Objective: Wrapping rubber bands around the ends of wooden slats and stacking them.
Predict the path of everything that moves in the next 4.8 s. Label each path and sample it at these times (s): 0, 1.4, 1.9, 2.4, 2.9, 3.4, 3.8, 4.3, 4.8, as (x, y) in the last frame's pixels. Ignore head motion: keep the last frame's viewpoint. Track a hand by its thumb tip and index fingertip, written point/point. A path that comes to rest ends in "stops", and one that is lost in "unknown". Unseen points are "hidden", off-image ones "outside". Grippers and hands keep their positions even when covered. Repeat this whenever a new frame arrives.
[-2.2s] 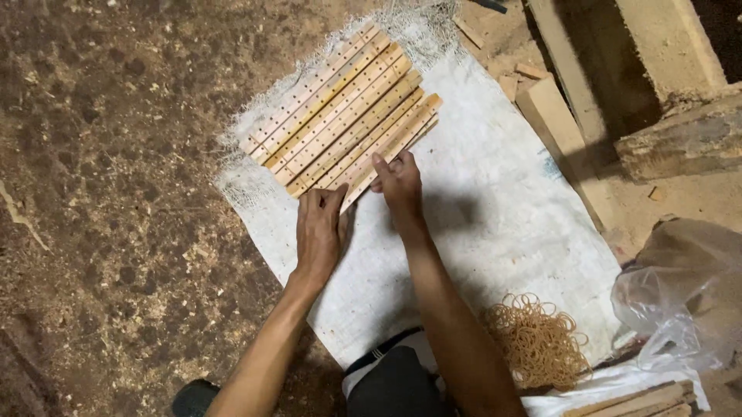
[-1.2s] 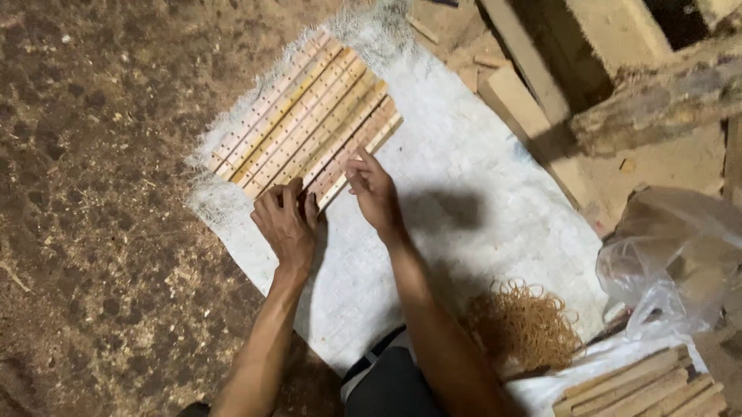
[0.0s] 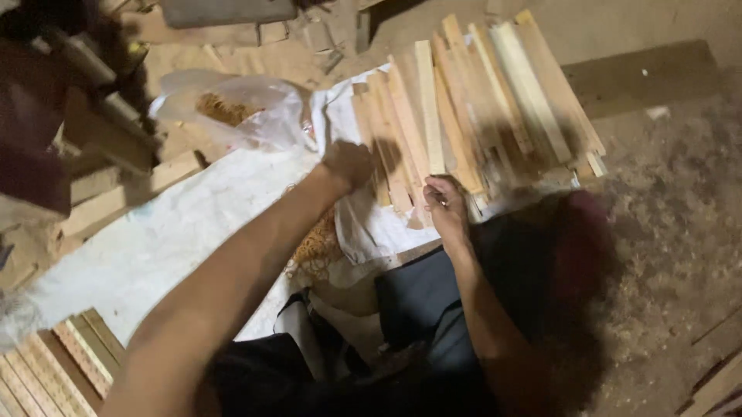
pair of pale drilled wooden slats: hidden (368, 149) (363, 154) (363, 157) (369, 176) (380, 179) (348, 214) (319, 225) (240, 251)
left hand: (359, 180)/(357, 168) (376, 202)/(375, 196) (374, 205)/(372, 203) (375, 204)/(373, 201) (383, 213)/(374, 198) (395, 218)/(386, 202) (336, 172)/(332, 162) (289, 184)/(299, 174) (211, 212)/(220, 210)
right hand: (426, 196)/(427, 180) (387, 218)/(386, 210) (426, 172)/(442, 156) (421, 216)/(418, 205) (395, 255)/(400, 236) (396, 258)/(408, 229) (375, 279)/(379, 253) (348, 286)/(353, 261) (313, 238)/(309, 232)

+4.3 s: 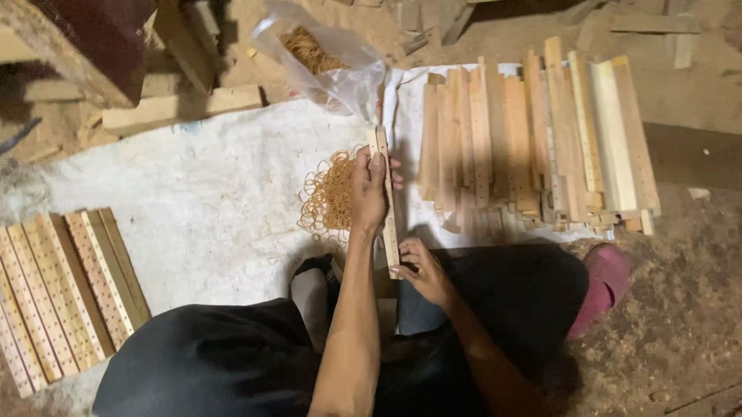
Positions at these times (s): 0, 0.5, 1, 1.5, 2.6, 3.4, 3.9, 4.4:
pair of pale drilled wooden slats: (384, 202) (300, 207) (320, 204) (392, 225) (403, 216) (427, 226) (450, 223) (406, 187)
tan rubber band: hidden hidden (377, 204) (443, 189) (443, 189) (468, 207) (477, 203) (368, 151)
left hand: (376, 153)/(384, 146) (284, 160)/(288, 161) (334, 169)/(330, 170) (428, 220)/(428, 206) (425, 198)/(421, 182) (459, 226)/(456, 208) (479, 222)/(462, 192) (383, 148)/(391, 149)
right hand: (390, 268)/(400, 246) (362, 213)/(361, 206) (374, 205)/(374, 202) (445, 193)/(447, 184) (503, 208)/(498, 225) (468, 206)/(480, 186) (480, 203)/(486, 187) (437, 234)/(437, 208)

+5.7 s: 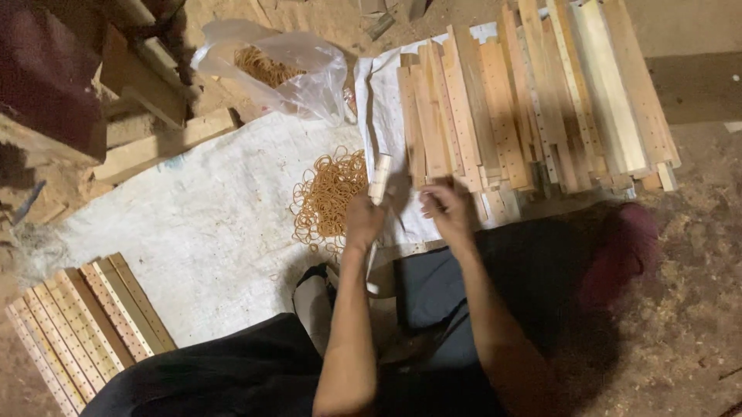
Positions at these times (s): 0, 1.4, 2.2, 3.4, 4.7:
pair of pale drilled wooden slats: (376, 220) (324, 229) (369, 249) (380, 242) (370, 243)
tan rubber band: hidden hidden (423, 196) (439, 196) (419, 203)
left hand: (389, 201)/(383, 202) (334, 208)/(334, 212) (412, 225)/(407, 211) (420, 228)/(419, 200) (412, 227)/(410, 201)
right hand: (425, 193)/(423, 185) (369, 228)/(369, 226) (425, 199)/(425, 194) (449, 185)/(447, 180) (423, 202)/(424, 199)

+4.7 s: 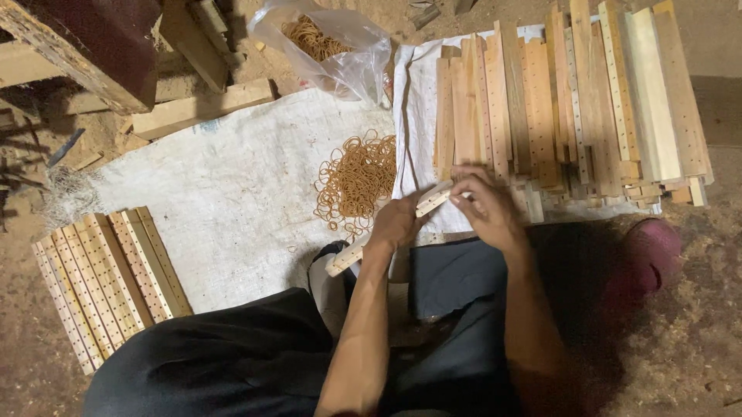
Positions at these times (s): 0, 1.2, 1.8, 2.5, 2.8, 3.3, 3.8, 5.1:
pair of pale drilled wooden slats: (390, 227) (414, 207) (420, 218) (436, 124) (373, 152) (298, 229) (166, 296) (100, 326)
tan rubber band: (445, 191) (451, 173) (460, 183) (444, 49) (362, 104) (255, 176) (174, 232) hidden
left hand: (431, 218)/(432, 192) (445, 193)/(441, 181) (453, 205)/(443, 197) (464, 83)/(435, 48) (315, 123)/(308, 110) (268, 283)/(270, 273) (187, 341)/(189, 338) (150, 375)/(138, 375)
right hand: (450, 191)/(450, 188) (463, 184)/(471, 154) (450, 185)/(451, 176) (428, 222)/(442, 189) (442, 198)/(442, 173) (346, 185)/(346, 179) (179, 275)/(190, 253) (135, 318)/(118, 296)

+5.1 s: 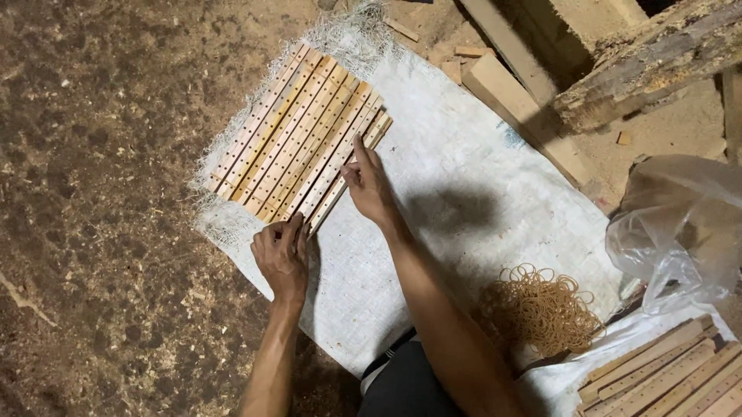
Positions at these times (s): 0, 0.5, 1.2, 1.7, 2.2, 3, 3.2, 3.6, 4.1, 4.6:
pair of pale drilled wooden slats: (339, 161) (472, 212) stops
left hand: (303, 227)/(299, 219) (354, 242)/(352, 229) outside outside outside outside outside outside outside outside
right hand: (344, 170)/(357, 137) (410, 217)/(420, 194) outside outside outside outside outside outside outside outside

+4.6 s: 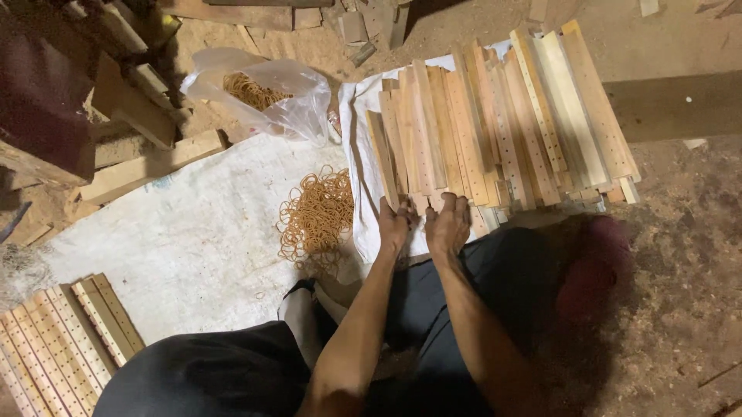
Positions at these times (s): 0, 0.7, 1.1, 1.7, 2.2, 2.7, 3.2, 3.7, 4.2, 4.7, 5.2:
tan drilled wooden slat: (383, 161) (383, 145) (383, 134) (385, 148) (389, 146) (384, 140) (385, 144) (367, 144) (368, 141) (363, 137) (367, 129)
pinkish wooden slat: (430, 125) (414, 145) (405, 137) (413, 134) (416, 135) (418, 131) (423, 132) (428, 130) (408, 129) (382, 148) (389, 136)
left hand: (407, 200)/(403, 199) (396, 187)/(398, 188) (400, 183)/(399, 179) (381, 181)/(396, 177) (386, 180)/(398, 184) (388, 179)/(380, 168) (392, 186)/(375, 178) (367, 180)/(378, 179) (364, 175)/(381, 173) (381, 180)/(385, 170) (395, 175)/(396, 164)
right hand: (428, 211)/(443, 198) (431, 213)/(431, 205) (429, 213)/(430, 202) (439, 209)/(439, 199) (438, 210)/(440, 199) (447, 207)/(451, 194) (452, 205)/(456, 192) (452, 203)/(455, 192) (431, 210)/(428, 197) (407, 221)/(409, 202) (418, 215)/(418, 196)

